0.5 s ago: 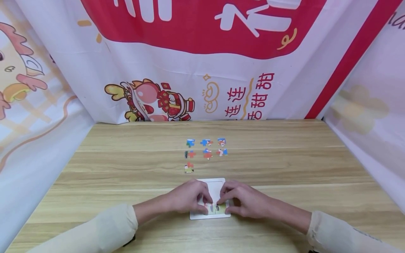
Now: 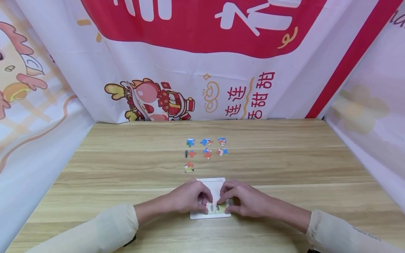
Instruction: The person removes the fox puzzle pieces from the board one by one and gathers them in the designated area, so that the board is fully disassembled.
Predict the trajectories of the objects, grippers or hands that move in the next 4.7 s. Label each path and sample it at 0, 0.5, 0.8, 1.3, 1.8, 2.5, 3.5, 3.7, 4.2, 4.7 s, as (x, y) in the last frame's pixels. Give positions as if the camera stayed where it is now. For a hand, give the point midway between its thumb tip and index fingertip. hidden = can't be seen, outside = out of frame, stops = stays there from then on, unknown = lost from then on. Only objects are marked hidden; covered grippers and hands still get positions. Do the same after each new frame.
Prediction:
yellow puzzle piece with dark stripes: (211, 208) (212, 208) (212, 208) (210, 207) (209, 195) (206, 178) (210, 166) stops
left hand: (207, 208) (206, 209) (205, 208) (205, 203) (205, 191) (202, 174) (206, 163) stops

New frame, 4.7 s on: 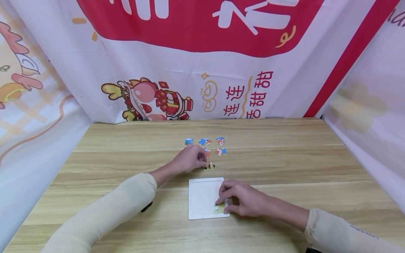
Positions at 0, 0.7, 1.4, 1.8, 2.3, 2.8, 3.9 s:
yellow-green corner puzzle piece: (220, 209) (220, 209) (220, 209) (220, 209) (220, 207) (220, 208) (225, 175)
left hand: (205, 164) (198, 182) (192, 194) stops
right hand: (216, 208) (216, 208) (215, 208) (215, 208) (215, 208) (214, 203) (220, 170)

